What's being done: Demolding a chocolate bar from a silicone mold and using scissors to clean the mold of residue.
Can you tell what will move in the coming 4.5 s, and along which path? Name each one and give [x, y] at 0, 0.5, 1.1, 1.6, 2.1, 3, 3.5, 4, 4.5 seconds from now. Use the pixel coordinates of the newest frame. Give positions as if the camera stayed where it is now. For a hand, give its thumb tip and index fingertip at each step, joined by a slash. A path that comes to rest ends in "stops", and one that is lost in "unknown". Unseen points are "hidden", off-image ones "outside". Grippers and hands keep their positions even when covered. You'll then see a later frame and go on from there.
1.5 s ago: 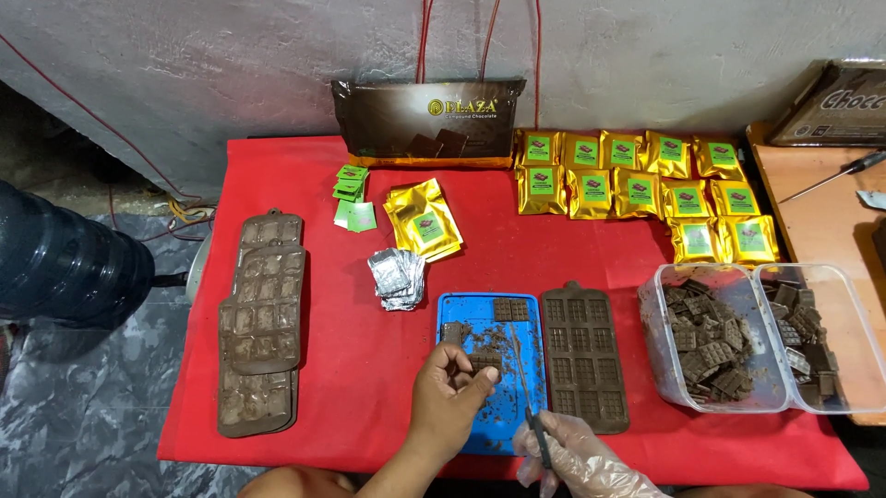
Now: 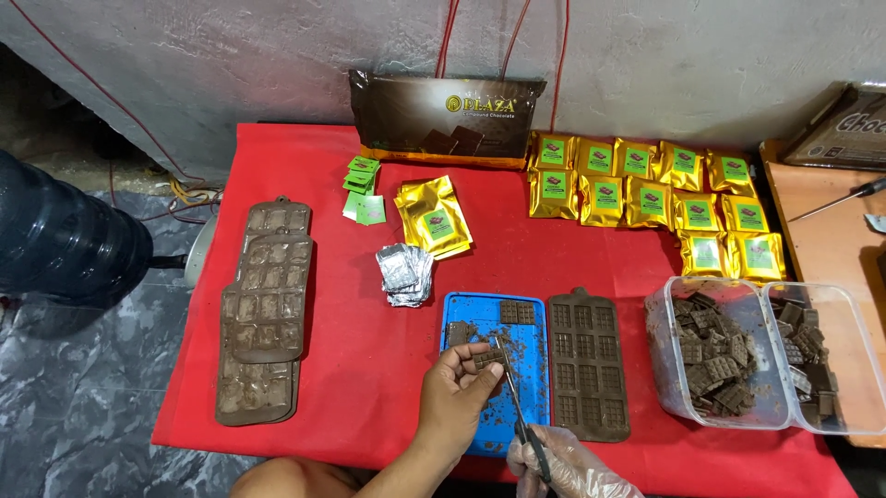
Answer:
left hand: [497, 367]/[490, 348] [494, 364]/[487, 347] [494, 366]/[488, 347] [489, 365]/[484, 334] [486, 360]/[472, 329] [485, 361]/[470, 334] [484, 359]/[467, 335] [483, 358]/[466, 333] [488, 361]/[471, 340]
right hand: [521, 447]/[517, 466] [526, 443]/[529, 469] [528, 438]/[529, 467] [548, 432]/[534, 459] [531, 441]/[527, 463] [530, 441]/[531, 466] [524, 445]/[541, 461] [534, 424]/[532, 458] [522, 441]/[540, 459]

